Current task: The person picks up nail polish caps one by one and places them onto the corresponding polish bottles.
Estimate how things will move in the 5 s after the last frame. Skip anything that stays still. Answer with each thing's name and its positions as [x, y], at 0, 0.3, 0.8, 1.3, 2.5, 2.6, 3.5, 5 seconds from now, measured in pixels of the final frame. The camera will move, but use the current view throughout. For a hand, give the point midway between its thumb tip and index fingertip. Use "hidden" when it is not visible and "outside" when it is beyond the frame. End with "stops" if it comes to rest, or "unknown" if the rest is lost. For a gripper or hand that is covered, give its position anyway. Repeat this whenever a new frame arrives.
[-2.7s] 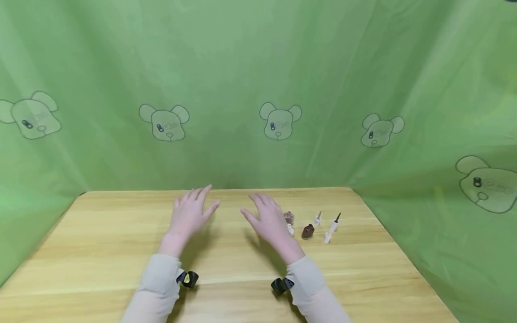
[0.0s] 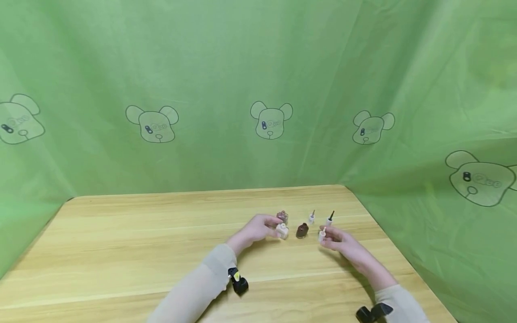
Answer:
pale cream nail polish bottle: [282, 231] [284, 233] [283, 235] [275, 241] [248, 246] [247, 247] [248, 249] [250, 254]
white cap with pale brush: [322, 236] [321, 237] [322, 239] [320, 240] [272, 237] [270, 236] [272, 238] [265, 243]
left hand: [294, 229] [295, 231] [294, 233] [287, 238] [261, 244] [260, 244] [261, 245] [264, 249]
right hand: [333, 233] [332, 235] [330, 237] [329, 239] [282, 238] [281, 236] [280, 237] [274, 242]

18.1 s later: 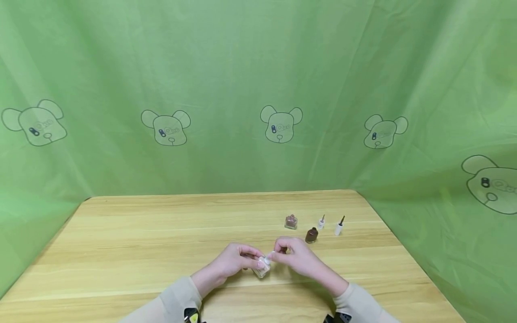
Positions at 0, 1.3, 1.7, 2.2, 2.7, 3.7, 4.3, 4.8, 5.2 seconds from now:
pale cream nail polish bottle: [262, 267] [263, 267] [263, 264] [263, 264] [263, 266] [251, 242] [214, 207] [191, 206] [176, 209]
white cap with pale brush: [269, 258] [270, 256] [270, 253] [269, 253] [270, 255] [253, 230] [214, 196] [191, 196] [174, 200]
left hand: [276, 260] [276, 259] [276, 257] [276, 256] [276, 258] [262, 238] [226, 205] [203, 202] [189, 206]
right hand: [285, 256] [283, 254] [281, 250] [281, 252] [282, 253] [295, 234] [330, 207] [364, 194] [373, 197]

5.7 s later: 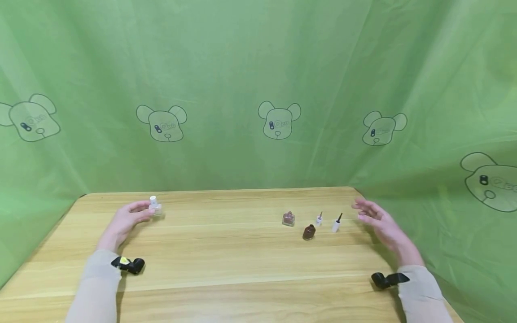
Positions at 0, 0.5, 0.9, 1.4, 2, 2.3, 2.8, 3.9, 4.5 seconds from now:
left hand: [169, 207] [165, 210] [166, 212] [166, 211] [164, 205] [163, 197] [181, 187] [254, 230] [288, 243]
right hand: [367, 208] [362, 221] [358, 224] [357, 225] [355, 227] [354, 228] [351, 226] stops

